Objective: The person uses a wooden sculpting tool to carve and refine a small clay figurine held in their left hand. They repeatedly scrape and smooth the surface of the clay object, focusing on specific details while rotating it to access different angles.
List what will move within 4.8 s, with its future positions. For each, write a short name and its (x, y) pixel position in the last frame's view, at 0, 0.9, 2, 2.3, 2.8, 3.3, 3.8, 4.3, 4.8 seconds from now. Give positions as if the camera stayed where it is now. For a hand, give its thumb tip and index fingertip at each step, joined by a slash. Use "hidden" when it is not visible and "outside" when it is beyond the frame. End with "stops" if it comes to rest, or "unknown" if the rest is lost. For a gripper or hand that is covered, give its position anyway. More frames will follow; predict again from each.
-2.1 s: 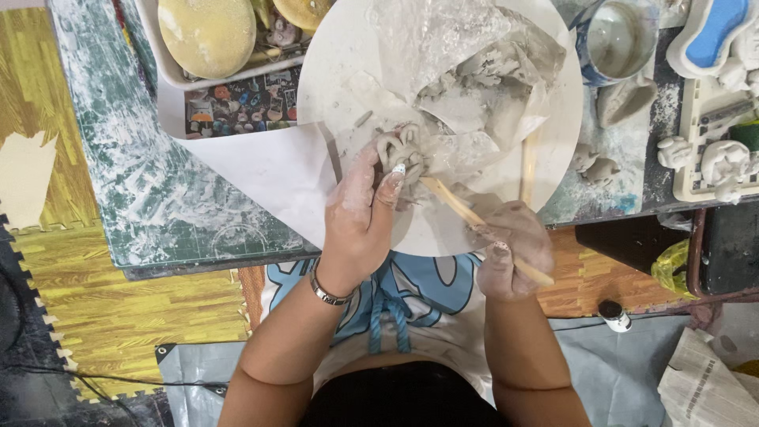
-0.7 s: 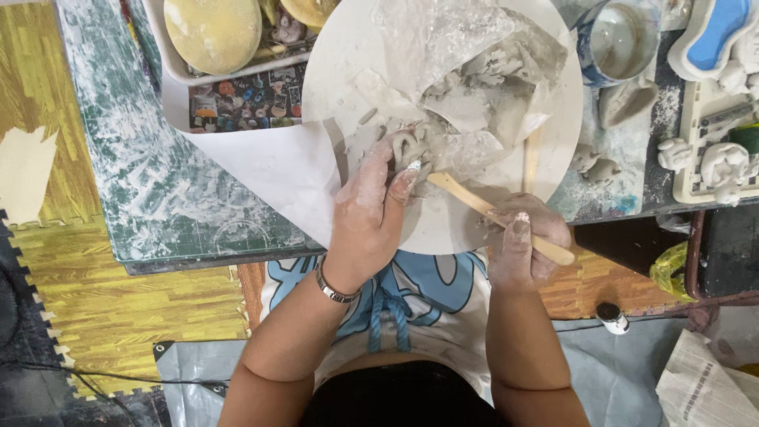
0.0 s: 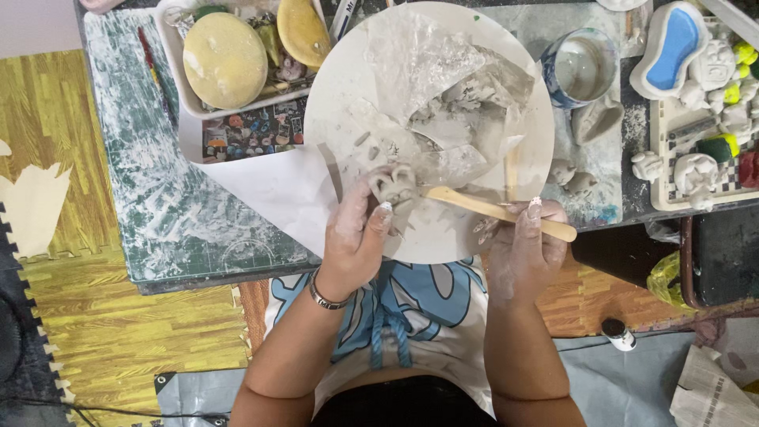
small gray clay figurine: (394, 186) (389, 181) (395, 183) (394, 183) (351, 180) (356, 177) (356, 178) (353, 178) (359, 181)
wooden sculpting tool: (502, 213) (489, 217) (492, 214) (492, 213) (454, 238) (454, 232) (459, 230) (453, 231) (481, 218)
left hand: (384, 209)/(386, 173) (383, 198)/(382, 162) (387, 200)/(381, 167) (384, 201)/(383, 165) (344, 199)/(342, 169) (347, 198)/(347, 165) (347, 198)/(346, 163) (345, 197)/(340, 159) (354, 199)/(349, 164)
right hand: (536, 212)/(526, 219) (513, 226)/(513, 221) (521, 211)/(514, 216) (523, 215)/(518, 218) (457, 248)/(462, 238) (461, 244)/(459, 235) (465, 239)/(466, 229) (470, 242)/(462, 234) (513, 225)/(506, 222)

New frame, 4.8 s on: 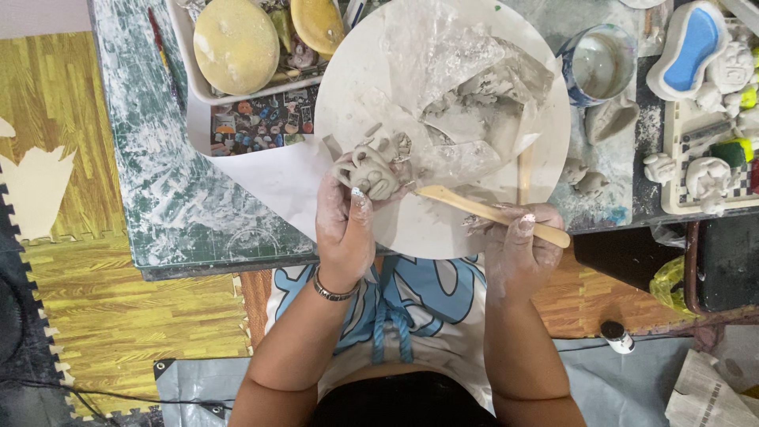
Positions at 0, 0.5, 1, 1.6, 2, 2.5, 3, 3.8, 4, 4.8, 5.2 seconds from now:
small gray clay figurine: (370, 173) (373, 174) (373, 171) (362, 222) (356, 234) (365, 216) (332, 195) (343, 184) (348, 185) (352, 183) (355, 183)
wooden sculpting tool: (492, 215) (490, 213) (494, 213) (610, 57) (523, 9) (539, 145) (463, 231) (456, 240) (484, 228) (465, 234) (453, 234)
left hand: (364, 191)/(360, 155) (371, 196)/(370, 160) (366, 193)/(366, 155) (355, 239)/(352, 210) (354, 250)/(355, 226) (358, 232)/(359, 201) (321, 212)/(316, 179) (334, 201)/(332, 163) (341, 205)/(336, 167) (341, 201)/(338, 164) (344, 202)/(341, 163)
right hand: (525, 223)/(518, 219) (520, 219)/(515, 215) (533, 216)/(525, 214) (631, 36)/(615, 64) outside/(522, 17) (593, 153)/(558, 155) (493, 254)/(481, 238) (482, 257)/(474, 248) (525, 238)/(515, 232) (491, 253)/(492, 242) (473, 249)/(474, 240)

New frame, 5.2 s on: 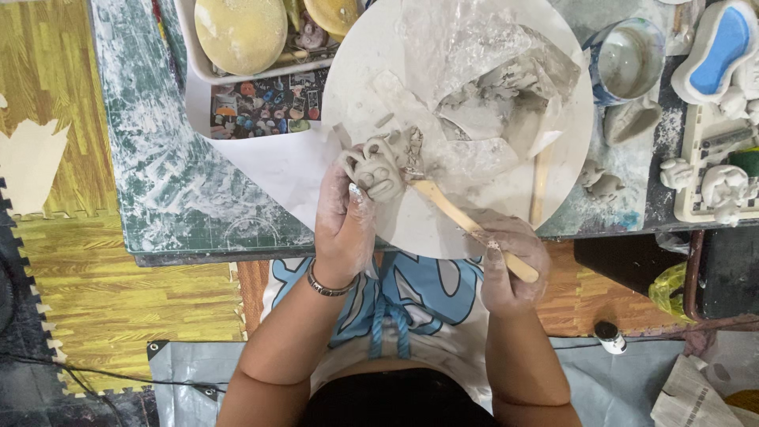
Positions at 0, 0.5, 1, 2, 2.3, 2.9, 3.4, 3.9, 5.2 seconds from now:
small gray clay figurine: (374, 170) (373, 170) (375, 170) (391, 194) (401, 202) (396, 208) (380, 199) (383, 225) (350, 219)
wooden sculpting tool: (473, 229) (482, 230) (469, 233) (451, 253) (436, 266) (431, 274) (480, 266) (444, 260) (469, 256)
left hand: (362, 190)/(360, 148) (360, 190)/(359, 148) (362, 188)/(362, 148) (376, 210)/(383, 170) (386, 220)/(396, 182) (380, 225)/(387, 183) (367, 219)/(370, 172) (364, 239)/(374, 203) (326, 218)/(353, 191)
right hand: (493, 246)/(494, 236) (510, 245)/(510, 237) (485, 250)/(487, 245) (445, 270)/(450, 258) (427, 284)/(430, 270) (424, 291)/(435, 284) (508, 294)/(507, 287) (445, 288)/(455, 276) (487, 281)/(491, 274)

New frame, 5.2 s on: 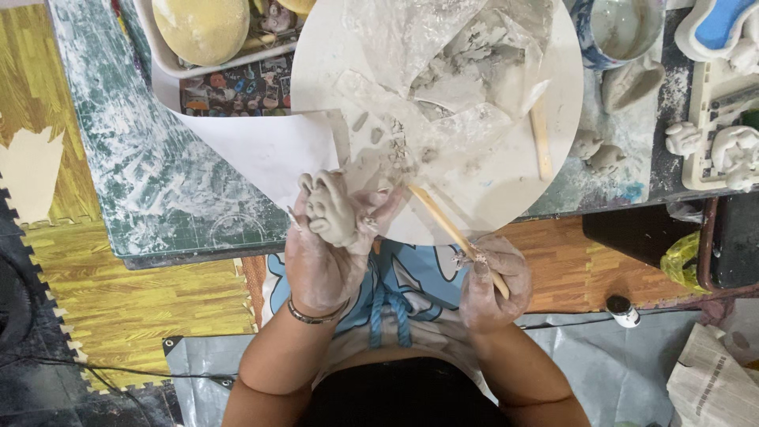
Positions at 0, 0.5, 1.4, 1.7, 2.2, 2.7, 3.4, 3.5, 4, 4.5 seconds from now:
small gray clay figurine: (330, 208) (370, 197) (408, 223) (411, 223) stops
wooden sculpting tool: (459, 240) (514, 240) (505, 304) (499, 311) (486, 307) (492, 306) (495, 300) (491, 300) (492, 303) (503, 302)
left hand: (303, 208)/(332, 179) (344, 215)/(358, 174) (407, 250)/(410, 202) (424, 254)/(410, 203) stops
right hand: (479, 265)/(483, 257) (532, 278)/(539, 267) (512, 334)/(527, 332) (504, 344)/(520, 335) (486, 340)/(505, 339) (482, 333)/(502, 338) (503, 338)/(516, 324) (494, 336)/(505, 324) (503, 335)/(517, 323) (514, 335)/(528, 322)

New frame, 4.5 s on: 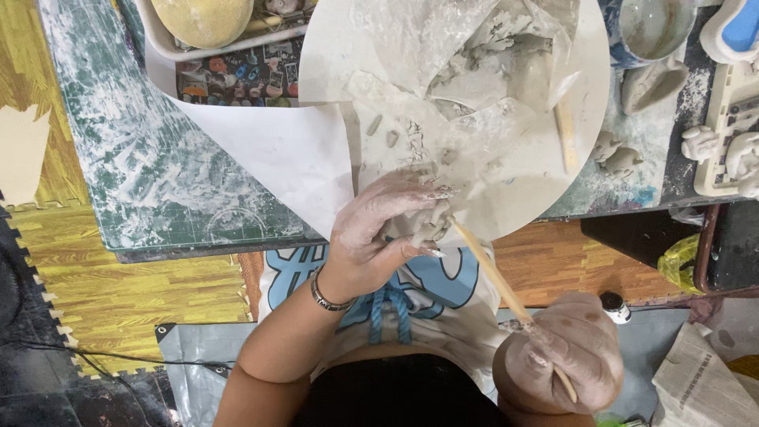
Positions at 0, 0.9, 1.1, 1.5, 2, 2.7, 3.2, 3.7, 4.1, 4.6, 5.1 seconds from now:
wooden sculpting tool: (514, 306) (514, 305) (508, 308) (563, 277) (609, 227) (626, 253) (602, 171) (603, 172) (605, 185) (594, 176) (578, 172)
left hand: (433, 253)/(426, 200) (432, 250)/(427, 197) (433, 251)/(426, 200) (412, 250)/(433, 203) (398, 222)/(421, 191) (399, 223)/(423, 197) (406, 228)/(425, 205) (412, 230)/(429, 204) stops
right hand: (525, 341)/(541, 329) (525, 347)/(539, 330) (521, 347)/(534, 335) (583, 326)/(591, 312) (651, 283)/(631, 260) (737, 249)/(722, 261) (662, 168)/(614, 166) (640, 185)/(618, 160) (641, 202)/(616, 177) (621, 186)/(593, 178) (606, 172)/(579, 174)

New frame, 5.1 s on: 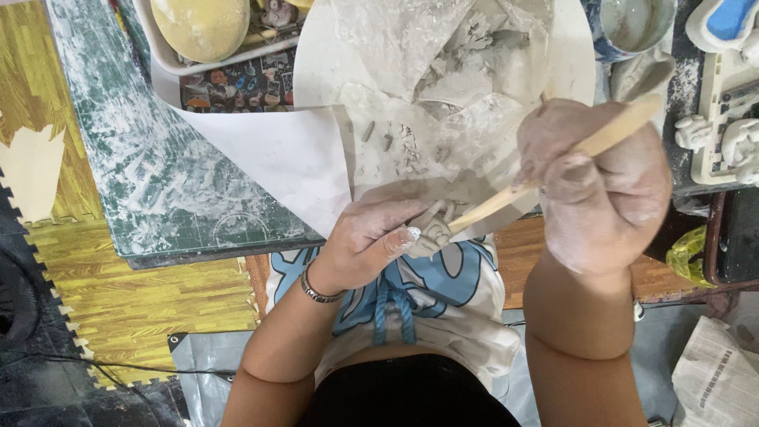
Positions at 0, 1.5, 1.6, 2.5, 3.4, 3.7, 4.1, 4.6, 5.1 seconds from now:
small gray clay figurine: (429, 228) (423, 214) (425, 214) (424, 212) (427, 217) (425, 219) stops
wooden sculpting tool: (555, 166) (523, 247) (532, 251) (578, 228) (523, 253) (527, 257) (517, 263) (519, 257) (523, 254)
left hand: (411, 230)/(429, 205) (425, 242)/(431, 184) (425, 242)/(432, 186) (425, 244)/(433, 186) (429, 247)/(433, 192) (432, 251)/(434, 193) (431, 253)/(435, 194) (430, 250)/(432, 192) (432, 256)/(437, 197)
right hand: (579, 165)/(558, 169) (450, 280)/(475, 261) (453, 284)/(483, 263) (583, 228)/(566, 221) (534, 275)/(560, 253) (541, 285)/(569, 259) (537, 281)/(566, 278) (534, 281)/(566, 259) (531, 271)/(558, 248)

